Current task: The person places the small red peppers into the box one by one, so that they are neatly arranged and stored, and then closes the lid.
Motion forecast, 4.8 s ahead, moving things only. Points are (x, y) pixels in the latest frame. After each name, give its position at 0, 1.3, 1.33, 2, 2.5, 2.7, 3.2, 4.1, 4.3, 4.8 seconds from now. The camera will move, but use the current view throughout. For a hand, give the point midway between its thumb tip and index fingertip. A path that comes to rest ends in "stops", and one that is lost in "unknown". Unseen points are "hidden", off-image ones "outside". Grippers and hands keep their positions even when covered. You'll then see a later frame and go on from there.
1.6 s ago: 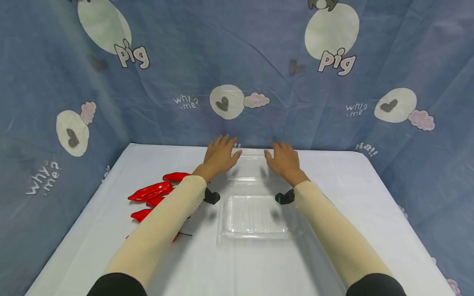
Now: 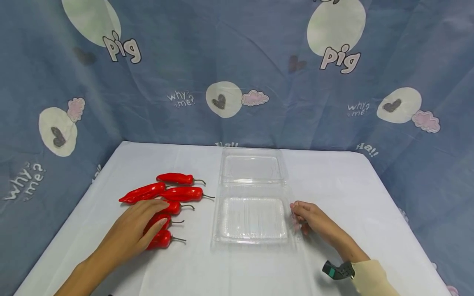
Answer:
small red pepper: (151, 241) (155, 234) (156, 233) (194, 206) (222, 199) (232, 199) (250, 196) (256, 202) stops
left hand: (162, 217) (162, 233) (163, 232) (203, 207) (229, 200) (240, 200) (257, 198) (261, 204) stops

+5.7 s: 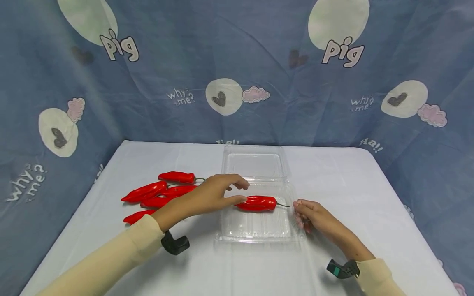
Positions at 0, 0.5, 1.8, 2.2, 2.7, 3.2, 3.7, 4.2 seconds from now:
small red pepper: (147, 217) (147, 217) (148, 219) (142, 221) (141, 221) (147, 219) (165, 215) (187, 213)
left hand: (239, 195) (214, 201) (155, 220) (154, 222) (154, 221) (160, 218) (177, 214) (198, 212)

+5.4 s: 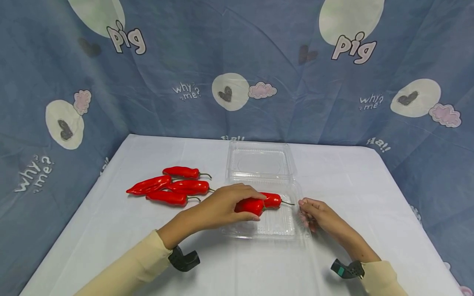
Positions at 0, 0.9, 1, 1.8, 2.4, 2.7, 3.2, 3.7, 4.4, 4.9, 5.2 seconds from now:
small red pepper: (242, 206) (258, 209) stops
left hand: (255, 209) (269, 213) (270, 214) (269, 218) (269, 216) (268, 214) (265, 211) (247, 199) (209, 194) (187, 196) (178, 198)

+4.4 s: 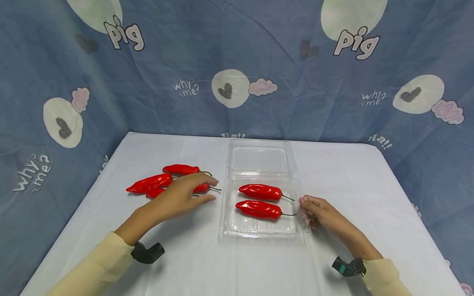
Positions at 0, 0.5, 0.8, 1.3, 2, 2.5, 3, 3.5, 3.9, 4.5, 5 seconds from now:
small red pepper: (167, 195) (167, 195) (167, 195) (168, 196) (169, 198) (170, 198) (174, 198) (178, 199) (186, 199) (213, 198) (240, 205)
left hand: (209, 192) (187, 194) (178, 196) (175, 198) (177, 201) (178, 201) (182, 201) (186, 202) (194, 202) (220, 202) (248, 211)

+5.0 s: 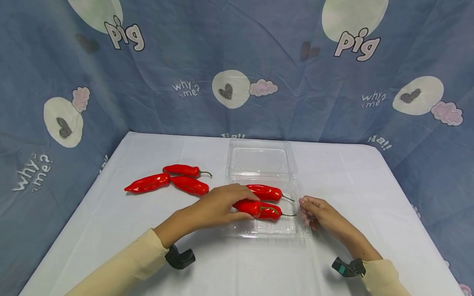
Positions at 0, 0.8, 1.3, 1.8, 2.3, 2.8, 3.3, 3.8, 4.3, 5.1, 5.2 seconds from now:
small red pepper: (241, 206) (259, 216) (259, 221) (260, 222) (259, 223) (257, 225) stops
left hand: (248, 211) (265, 220) (266, 226) (266, 226) (265, 226) (264, 223) (243, 216) (214, 200) (195, 191) stops

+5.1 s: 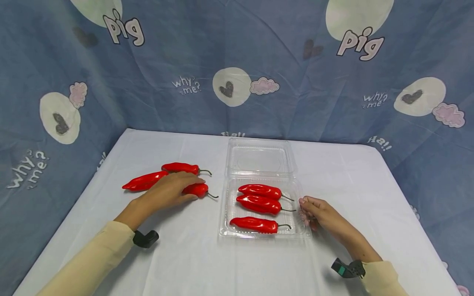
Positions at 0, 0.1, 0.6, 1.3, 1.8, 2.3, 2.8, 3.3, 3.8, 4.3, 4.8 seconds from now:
small red pepper: (189, 189) (189, 189) (190, 188) (194, 187) (210, 188) (237, 189) (257, 191) (263, 193) stops
left hand: (194, 191) (194, 191) (194, 189) (198, 187) (214, 189) (240, 191) (260, 192) (267, 194) (266, 196) (265, 196) (261, 194)

